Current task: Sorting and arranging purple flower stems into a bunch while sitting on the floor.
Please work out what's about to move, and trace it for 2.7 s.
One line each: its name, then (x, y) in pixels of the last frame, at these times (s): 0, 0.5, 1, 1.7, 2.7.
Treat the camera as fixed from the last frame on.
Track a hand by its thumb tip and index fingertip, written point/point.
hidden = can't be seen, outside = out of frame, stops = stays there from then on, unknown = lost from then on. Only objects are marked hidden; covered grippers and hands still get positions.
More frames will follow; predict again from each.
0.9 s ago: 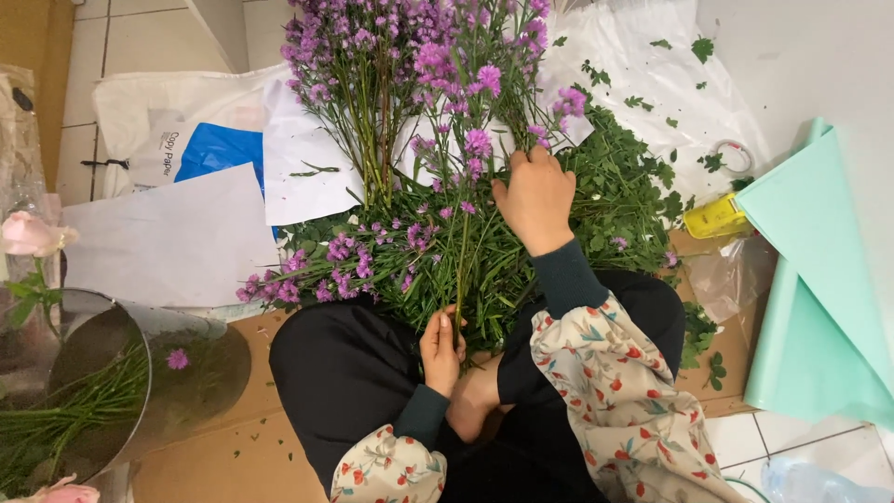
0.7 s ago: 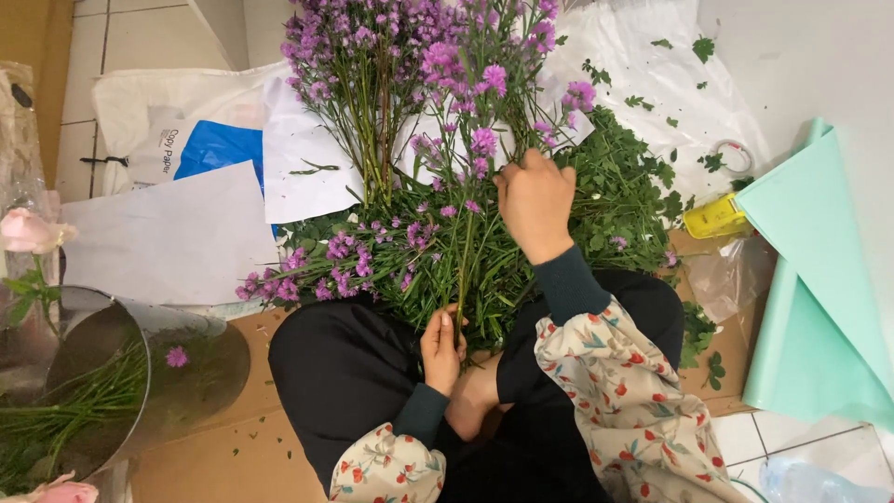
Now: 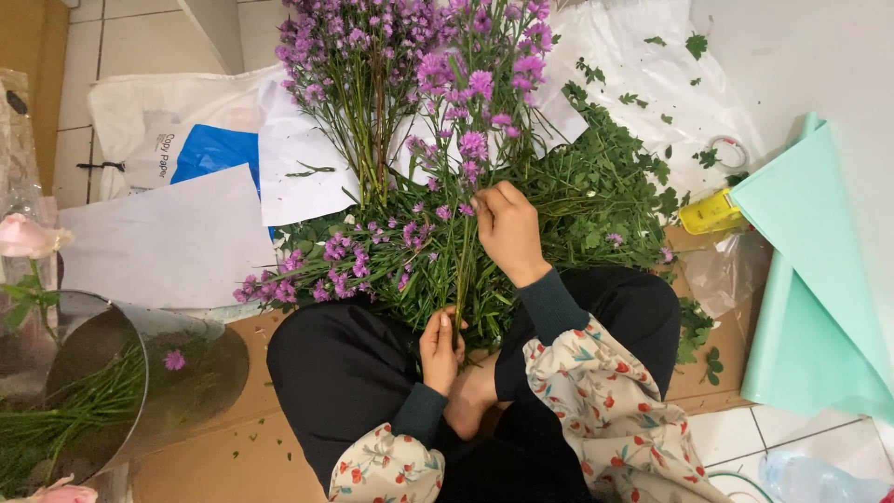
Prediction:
right hand: (480, 198)/(479, 202) (486, 221)/(488, 198) (475, 236)/(473, 240) (480, 181)/(477, 167) (498, 209)/(499, 209)

